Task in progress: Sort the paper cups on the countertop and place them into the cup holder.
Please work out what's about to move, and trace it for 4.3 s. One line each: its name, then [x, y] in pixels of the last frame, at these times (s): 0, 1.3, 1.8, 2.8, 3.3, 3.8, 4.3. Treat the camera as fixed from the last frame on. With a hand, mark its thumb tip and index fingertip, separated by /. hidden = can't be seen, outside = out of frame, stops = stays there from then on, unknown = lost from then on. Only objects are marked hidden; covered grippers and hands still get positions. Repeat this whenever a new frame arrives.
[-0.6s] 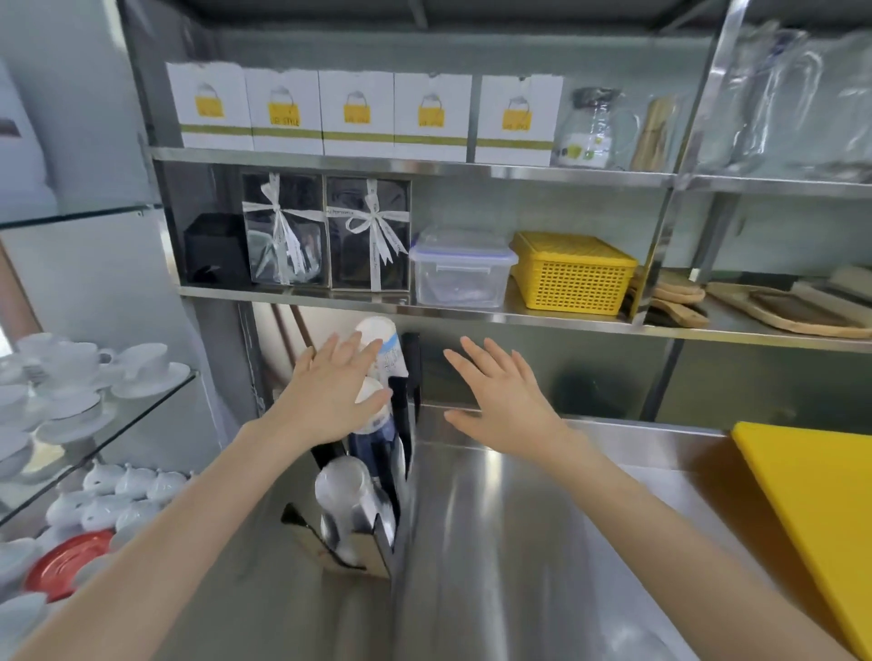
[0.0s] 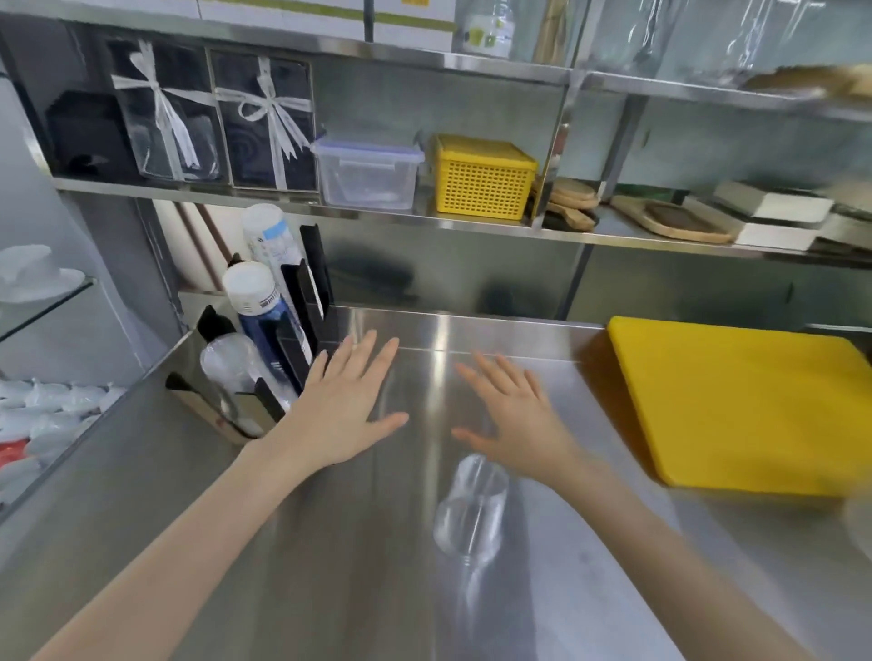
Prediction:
stack of clear plastic cups: [473, 510] [479, 504] [456, 500] [207, 325] [216, 342] [216, 365] [217, 366]
left hand: [409, 405]/[393, 327] [478, 545]/[460, 501] [453, 540]/[428, 486] [217, 375]/[205, 313] [222, 387]/[213, 344] [212, 375]/[201, 325] [208, 375]/[218, 340]
right hand: [452, 422]/[456, 354] [485, 516]/[492, 451] [461, 515]/[470, 442] [199, 336]/[223, 255] [214, 348]/[229, 290] [230, 366]/[236, 321] [239, 394]/[236, 349]

